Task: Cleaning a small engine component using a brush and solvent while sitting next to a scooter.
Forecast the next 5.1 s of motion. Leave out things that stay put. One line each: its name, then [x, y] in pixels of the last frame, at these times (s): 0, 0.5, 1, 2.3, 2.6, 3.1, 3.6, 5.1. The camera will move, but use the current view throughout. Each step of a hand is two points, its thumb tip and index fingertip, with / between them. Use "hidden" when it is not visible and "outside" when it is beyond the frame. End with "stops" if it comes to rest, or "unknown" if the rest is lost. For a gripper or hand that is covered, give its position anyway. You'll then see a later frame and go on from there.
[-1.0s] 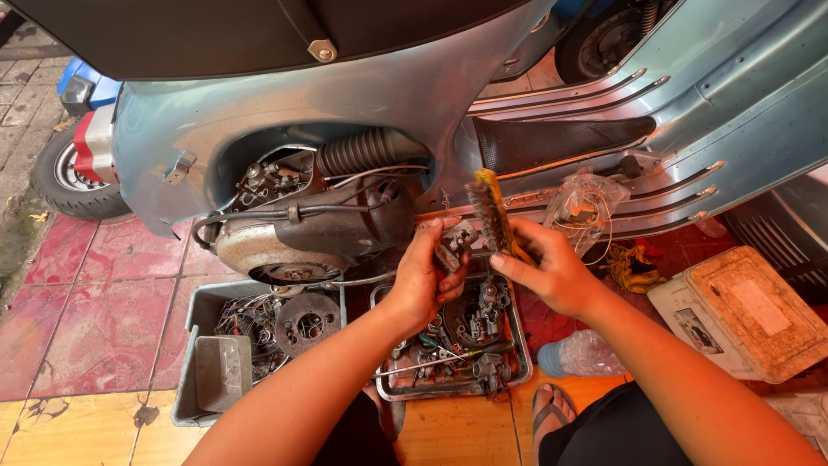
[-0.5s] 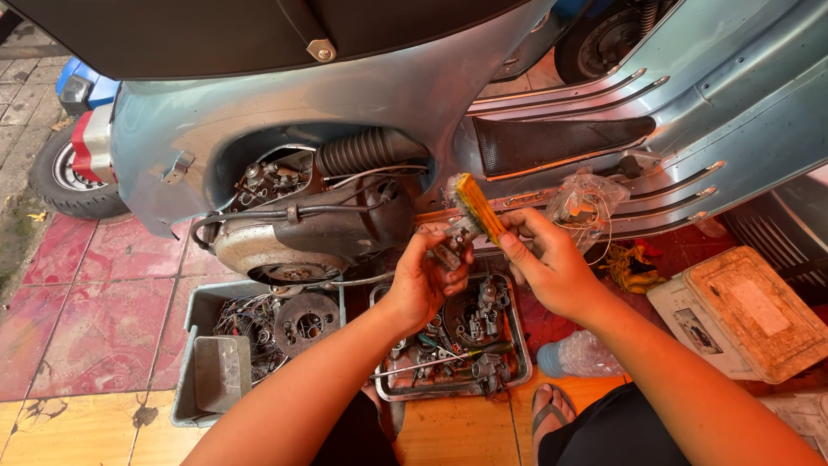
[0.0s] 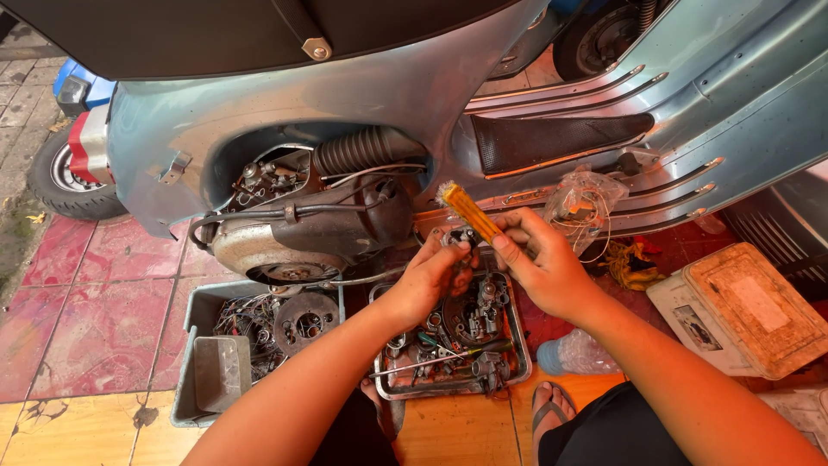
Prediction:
yellow-handled brush: [476, 217] [477, 215] [486, 217] [485, 238] [486, 228] [477, 224] [480, 214] [492, 219]
small metal engine component: [462, 238] [459, 239] [438, 218] [442, 231] [439, 227] [456, 234] [462, 232] [440, 220]
left hand: [463, 246]/[464, 234] [464, 242]/[465, 250] [435, 230]/[438, 230] [444, 241]/[450, 233] [447, 235]/[444, 225] [467, 246]/[452, 231] [477, 249]/[463, 233] [437, 223]/[444, 218]
right hand: [499, 236]/[491, 228] [499, 234]/[493, 225] [505, 237]/[509, 242] [507, 252]/[515, 253] [505, 244]/[510, 247] [501, 250]/[511, 255] [501, 247]/[518, 248] [512, 236]/[515, 230]

